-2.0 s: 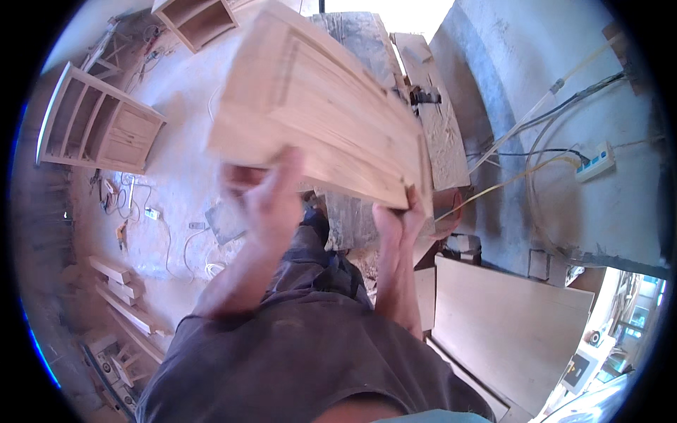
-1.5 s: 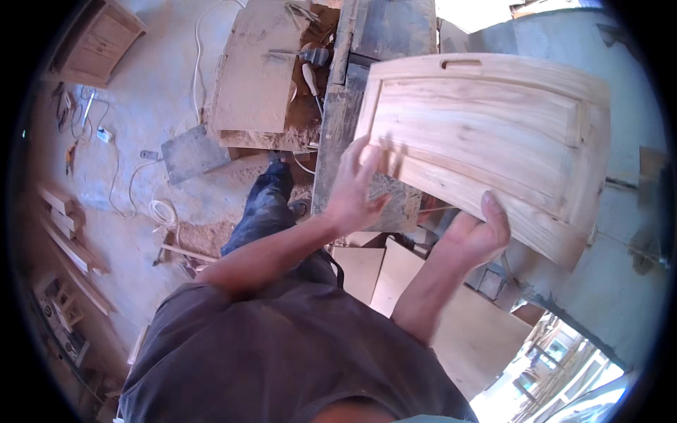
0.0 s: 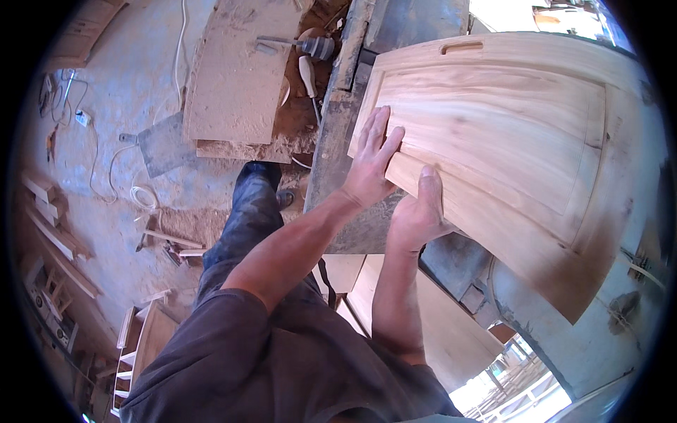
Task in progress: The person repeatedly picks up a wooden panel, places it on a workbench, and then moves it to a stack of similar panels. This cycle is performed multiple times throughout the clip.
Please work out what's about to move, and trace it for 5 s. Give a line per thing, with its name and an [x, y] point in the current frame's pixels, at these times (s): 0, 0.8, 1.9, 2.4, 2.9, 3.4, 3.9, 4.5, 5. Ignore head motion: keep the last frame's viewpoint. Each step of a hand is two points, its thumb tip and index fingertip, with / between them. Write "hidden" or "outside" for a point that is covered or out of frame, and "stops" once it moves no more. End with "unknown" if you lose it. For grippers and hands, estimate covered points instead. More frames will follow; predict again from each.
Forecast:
wooden cabinet door panel with recessed handle: [492, 137] [495, 95] [365, 93] [407, 122] [435, 94] [446, 85] [453, 66] [459, 21] [469, 3]
left hand: [408, 172]/[403, 129] [411, 129]/[416, 86] [298, 170]/[296, 104] [423, 246]/[455, 206] [455, 205]/[486, 169] [494, 204]/[517, 157] [500, 159]/[515, 103] [487, 75]/[482, 42] [513, 27]/outside
right hand: [425, 170]/[430, 166] [439, 122]/[441, 115] [285, 208]/[358, 179] [329, 170]/[382, 157] [339, 147]/[394, 136] [338, 140]/[393, 123] [347, 125]/[402, 109] [358, 88]/[410, 76] [372, 55]/[418, 48]

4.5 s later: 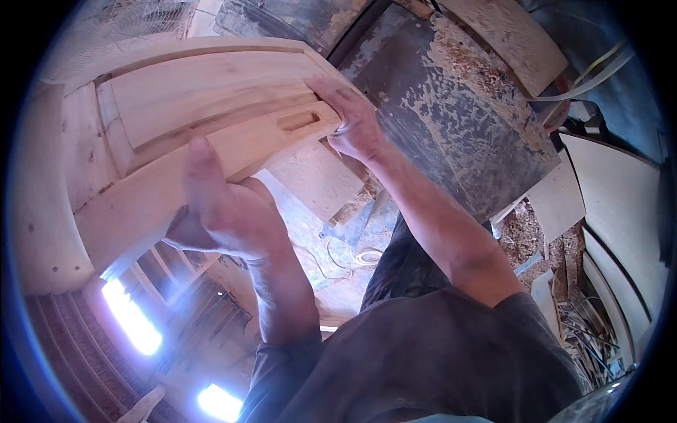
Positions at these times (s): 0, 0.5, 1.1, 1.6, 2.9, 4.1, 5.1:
wooden cabinet door panel with recessed handle: [212, 97] [199, 75] [184, 130] [285, 268] [355, 360] [331, 377] [370, 392]
left hand: [210, 146]/[193, 148] [172, 106]/[146, 107] [148, 193]/[145, 184] [327, 304]/[320, 291] [452, 336]/[451, 339] [343, 375]/[345, 376] [379, 391]/[385, 394]
right hand: [322, 122]/[311, 81] [297, 99]/[287, 63] [298, 156]/[305, 108] [322, 300]/[313, 272] [346, 362]/[342, 359] [316, 378]/[317, 378] [360, 393]/[365, 392]

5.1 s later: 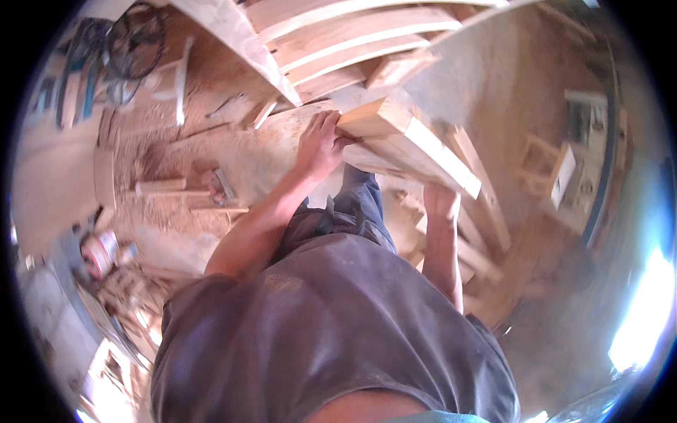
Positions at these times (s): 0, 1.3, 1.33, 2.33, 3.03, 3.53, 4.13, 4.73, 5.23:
wooden cabinet door panel with recessed handle: [400, 153] [358, 118] [357, 113] [319, 71] [318, 64] [319, 61] [321, 56] [323, 54] [323, 66]
left hand: [353, 137]/[342, 111] [325, 125]/[317, 127] [321, 122]/[314, 124] [294, 98]/[273, 96] [294, 94]/[278, 95] [290, 92]/[275, 91] [284, 102]/[271, 100] [302, 88]/[270, 88] [304, 86]/[270, 91]
right hand: [443, 176]/[445, 154] [395, 112]/[388, 104] [391, 107]/[385, 100] [344, 75]/[340, 69] [343, 68]/[341, 61] [344, 66]/[339, 60] stops

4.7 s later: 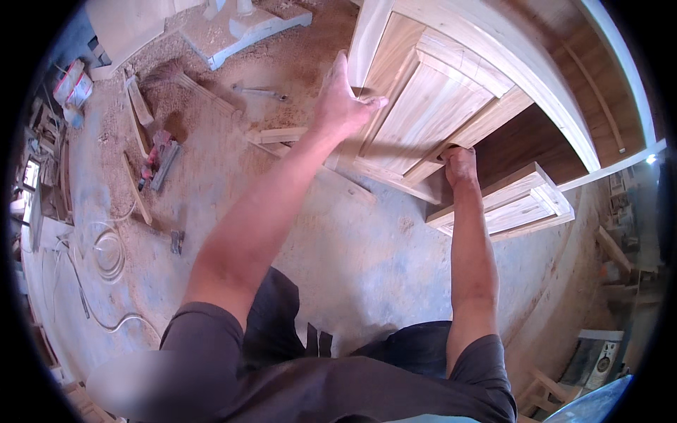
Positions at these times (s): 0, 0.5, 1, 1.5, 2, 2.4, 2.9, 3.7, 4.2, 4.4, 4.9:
wooden cabinet door panel with recessed handle: [434, 111] [431, 112] [431, 107] [433, 109] [440, 107] [436, 110] [434, 112] [421, 113] [416, 111] [420, 112] [427, 113]
left hand: [382, 100]/[338, 58] [390, 97]/[336, 47] [387, 93]/[336, 50] [389, 94]/[352, 50] [395, 95]/[382, 54] [425, 79]/[409, 57] [416, 58]/[412, 55] [364, 64]/[364, 58] [352, 50]/[332, 46] [345, 36]/[322, 31] [383, 27]/[354, 12]

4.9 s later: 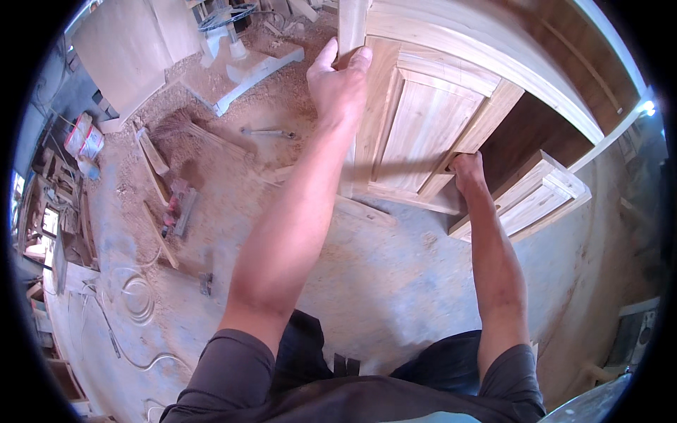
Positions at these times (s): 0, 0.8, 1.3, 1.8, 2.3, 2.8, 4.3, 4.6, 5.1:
wooden cabinet door panel with recessed handle: [432, 127] [441, 122] [437, 125] [443, 132] [474, 182] [208, 263] hidden hidden hidden
left hand: [367, 52]/[339, 43] [367, 56]/[356, 55] [368, 56]/[358, 53] [311, 119]/[292, 102] [348, 320]/[348, 278] [212, 411]/[241, 413] unknown
right hand: [452, 149]/[450, 147] [459, 160]/[457, 151] [458, 162]/[458, 153] [469, 151]/[464, 138] [484, 229]/[489, 213] [256, 319]/[279, 257] unknown

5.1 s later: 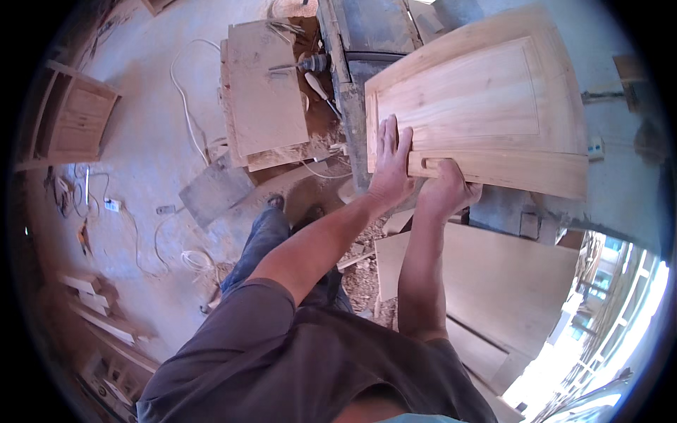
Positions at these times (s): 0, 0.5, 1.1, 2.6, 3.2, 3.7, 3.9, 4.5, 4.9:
wooden cabinet door panel with recessed handle: [465, 111] [458, 89] [457, 81] [438, 48] [424, 23] [416, 11] [414, 7] outside [383, 9]
left hand: [415, 167]/[407, 127] [415, 140]/[401, 108] [410, 122]/[406, 100] [402, 91]/[400, 71] [398, 69]/[396, 45] [401, 55]/[392, 31] [403, 51]/[391, 27] [405, 38]/[391, 12] [314, 67]/[276, 55]
right hand: [446, 161]/[456, 151] [419, 136]/[424, 133] [418, 130]/[417, 135] [413, 97]/[412, 103] [409, 67]/[411, 71] [408, 42]/[412, 49] [408, 37]/[413, 46] [411, 18]/[415, 17] [423, 43]/[420, 22]

